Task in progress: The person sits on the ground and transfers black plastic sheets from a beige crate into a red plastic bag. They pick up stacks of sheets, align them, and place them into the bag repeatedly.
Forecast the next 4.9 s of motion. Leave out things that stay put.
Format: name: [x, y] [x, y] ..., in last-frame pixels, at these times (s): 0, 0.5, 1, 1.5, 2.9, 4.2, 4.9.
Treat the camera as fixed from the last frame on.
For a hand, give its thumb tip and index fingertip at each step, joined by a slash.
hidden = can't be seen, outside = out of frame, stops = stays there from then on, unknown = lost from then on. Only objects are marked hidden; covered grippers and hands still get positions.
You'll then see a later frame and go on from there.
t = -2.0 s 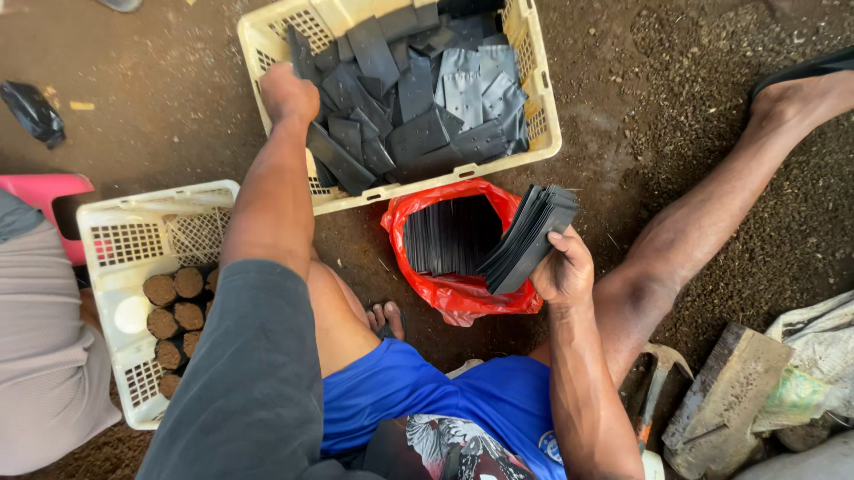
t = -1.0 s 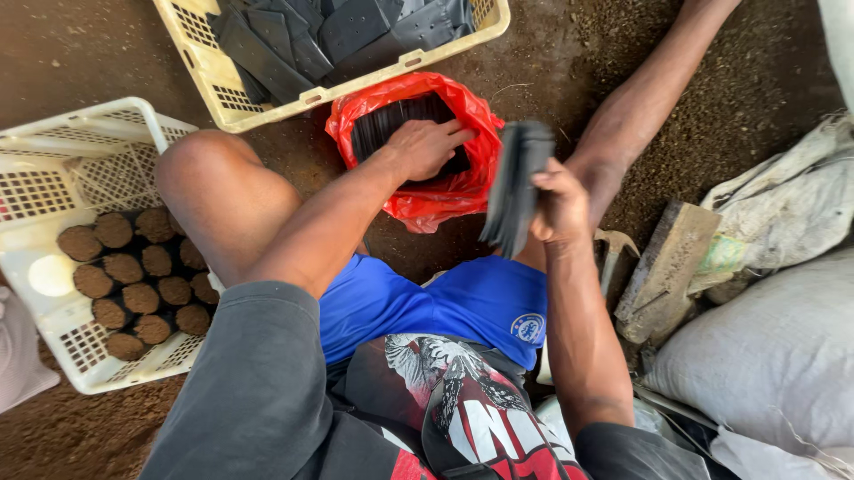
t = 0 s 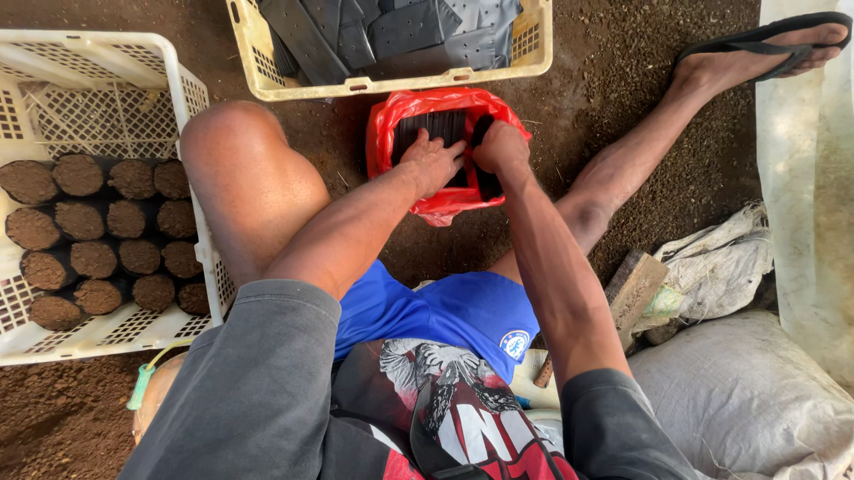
stack of black plastic sheets: [486, 157] [476, 139] [470, 151] hidden hidden hidden hidden
stack of black plastic sheets: hidden hidden hidden hidden [373, 50] [482, 41] [519, 110]
left hand: [433, 175]/[462, 158] [441, 169]/[459, 161] [438, 165]/[474, 137] [297, 6]/outside [356, 73]/[359, 24] outside [515, 123]/[533, 121]
right hand: [477, 146]/[494, 139] [466, 165]/[500, 130] [468, 170]/[492, 156] [476, 171]/[490, 156] [468, 179]/[472, 169] [489, 61]/[488, 31] [537, 143]/[599, 120]

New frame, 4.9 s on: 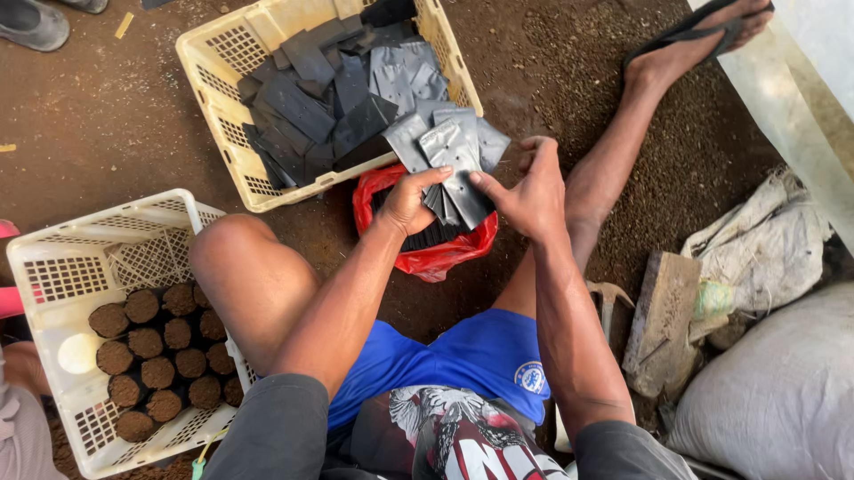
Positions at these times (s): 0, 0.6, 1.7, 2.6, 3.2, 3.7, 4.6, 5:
stack of black plastic sheets: [446, 160] [481, 193] [479, 203] [485, 214] [501, 231] [500, 259] [487, 201] [484, 203]
left hand: [446, 171]/[466, 164] [478, 208]/[483, 188] [481, 205]/[483, 181] [460, 194]/[472, 201] [474, 206]/[484, 217] [503, 241]/[501, 234] [447, 233]/[456, 202] [444, 233]/[455, 202]
right hand: [469, 182]/[519, 146] [509, 199]/[515, 184] [507, 216]/[506, 203] [509, 225]/[507, 208] [519, 227]/[515, 214] [512, 259]/[507, 232] [486, 199]/[477, 192] [476, 205]/[482, 197]

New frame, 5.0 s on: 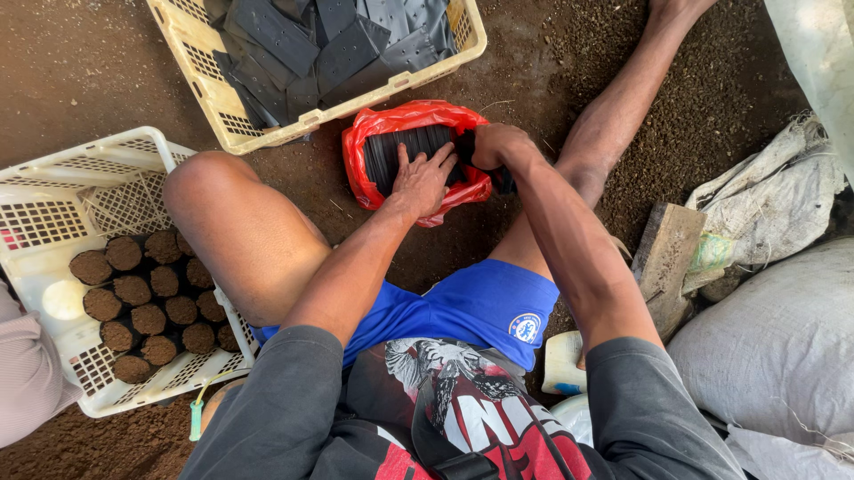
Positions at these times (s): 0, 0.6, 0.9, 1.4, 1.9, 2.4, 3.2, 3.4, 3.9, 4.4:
red plastic bag: [418, 160] [409, 154] [415, 155] [415, 154] [426, 145] [422, 146] [429, 157] [435, 158] [446, 162] [447, 157]
stack of black plastic sheets: [483, 157] [472, 153] [461, 144] hidden hidden hidden hidden hidden hidden hidden
left hand: [440, 189]/[453, 155] [471, 217]/[479, 199] [480, 207]/[481, 201] [469, 189]/[463, 180] [396, 156]/[397, 125] [457, 172]/[472, 133] [364, 155]/[348, 152] [362, 146]/[346, 144] [374, 151]/[345, 127] [436, 214]/[441, 211]
right hand: [474, 160]/[481, 151] [465, 141]/[473, 117] [462, 138]/[469, 124] [470, 147]/[489, 135] [494, 136]/[501, 127] [498, 138]/[499, 133] [498, 142]/[501, 133] [511, 149]/[512, 142] [529, 155]/[541, 151] [475, 169]/[478, 161]

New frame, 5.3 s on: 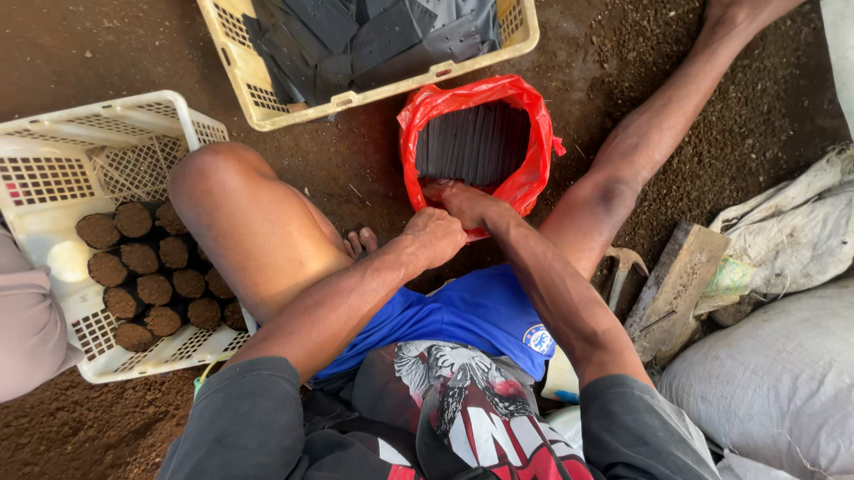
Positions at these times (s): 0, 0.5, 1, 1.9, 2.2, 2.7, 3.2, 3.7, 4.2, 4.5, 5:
stack of black plastic sheets: hidden hidden hidden outside [418, 49] [489, 131] [475, 154] [509, 177] [495, 165] [483, 107] [491, 151]
black plastic sheet: hidden hidden hidden hidden hidden hidden hidden outside outside [370, 22] hidden
left hand: [445, 240]/[442, 241] [445, 238]/[443, 241] [445, 198]/[459, 191] outside [436, 54]/[444, 49] [453, 103]/[473, 112] [476, 129]/[465, 139] outside/[251, 7] outside [374, 27]/outside [484, 81]/[462, 77]
right hand: [443, 219]/[424, 194] [464, 220]/[470, 212] [464, 193]/[464, 189] [454, 170]/[448, 168] [479, 99]/[470, 88] [529, 123]/[522, 116] [482, 142]/[475, 129] [520, 169]/[516, 148] [503, 158]/[501, 136] [491, 100]/[494, 66] [505, 142]/[498, 121]

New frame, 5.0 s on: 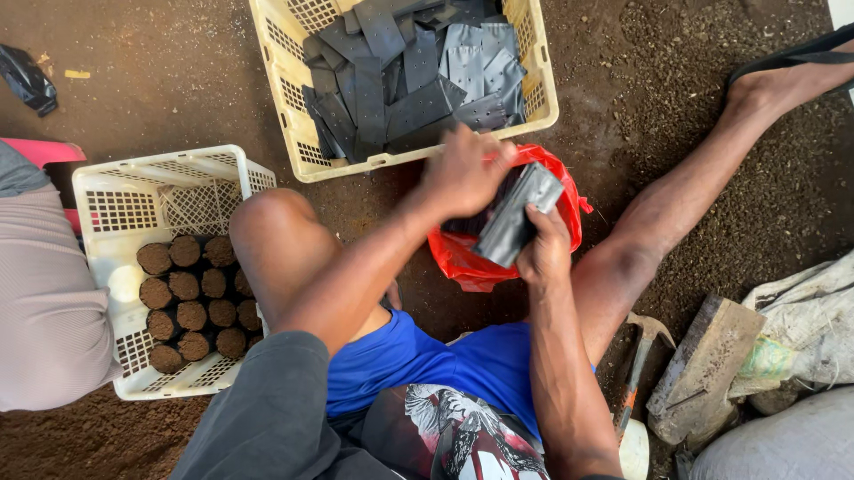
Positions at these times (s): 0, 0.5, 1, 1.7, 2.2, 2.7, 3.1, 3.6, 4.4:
stack of black plastic sheets: [518, 213] [519, 228] [518, 237] [529, 194] [510, 216] [528, 232] [524, 227] [514, 201] [524, 227]
black plastic sheet: [423, 107] [423, 107] [423, 107] [461, 112] hidden hidden hidden hidden hidden
black plastic sheet: hidden hidden hidden hidden hidden hidden [376, 113] [498, 186] hidden
left hand: [510, 152]/[492, 147] [364, 77]/[349, 74] [414, 118]/[414, 83] [457, 107]/[462, 87] [516, 193]/[514, 196] [379, 128]/[349, 113] [375, 116]/[360, 108] [503, 180]/[499, 169] [433, 128]/[433, 104]
right hand: [530, 207]/[525, 187] [528, 218]/[526, 197] [527, 231]/[528, 205] [539, 190]/[545, 158] [513, 212]/[512, 189] [535, 223]/[536, 198] [532, 219]/[532, 197] [527, 197]/[524, 172] [539, 223]/[534, 202]

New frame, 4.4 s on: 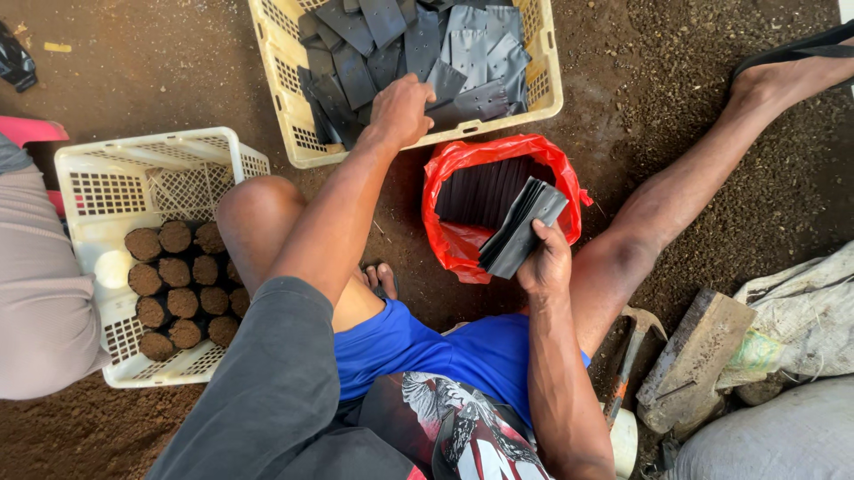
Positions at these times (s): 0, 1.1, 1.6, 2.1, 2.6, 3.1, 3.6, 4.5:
stack of black plastic sheets: [523, 228] [540, 201] [529, 225] [532, 214] [525, 233] [517, 240] [516, 231] [538, 233]
black plastic sheet: [442, 84] [530, 180] hidden hidden hidden hidden hidden hidden
black plastic sheet: hidden [453, 101] [438, 97] [493, 158] [513, 222] hidden hidden hidden
black plastic sheet: hidden hidden hidden hidden hidden [335, 17] [380, 31] [523, 218]
left hand: [431, 124]/[432, 100] [509, 205]/[511, 193] [434, 117]/[409, 92] [479, 166]/[487, 151] [499, 235]/[515, 199] [359, 17]/[352, 44] [397, 39]/[381, 25] [485, 265]/[527, 209]
right hand: [538, 225]/[534, 203] [563, 204]/[551, 178] [552, 222]/[536, 204] [553, 214]/[537, 191] [543, 230]/[532, 204] [539, 234]/[524, 216] [536, 225]/[523, 206] [563, 234]/[552, 207]

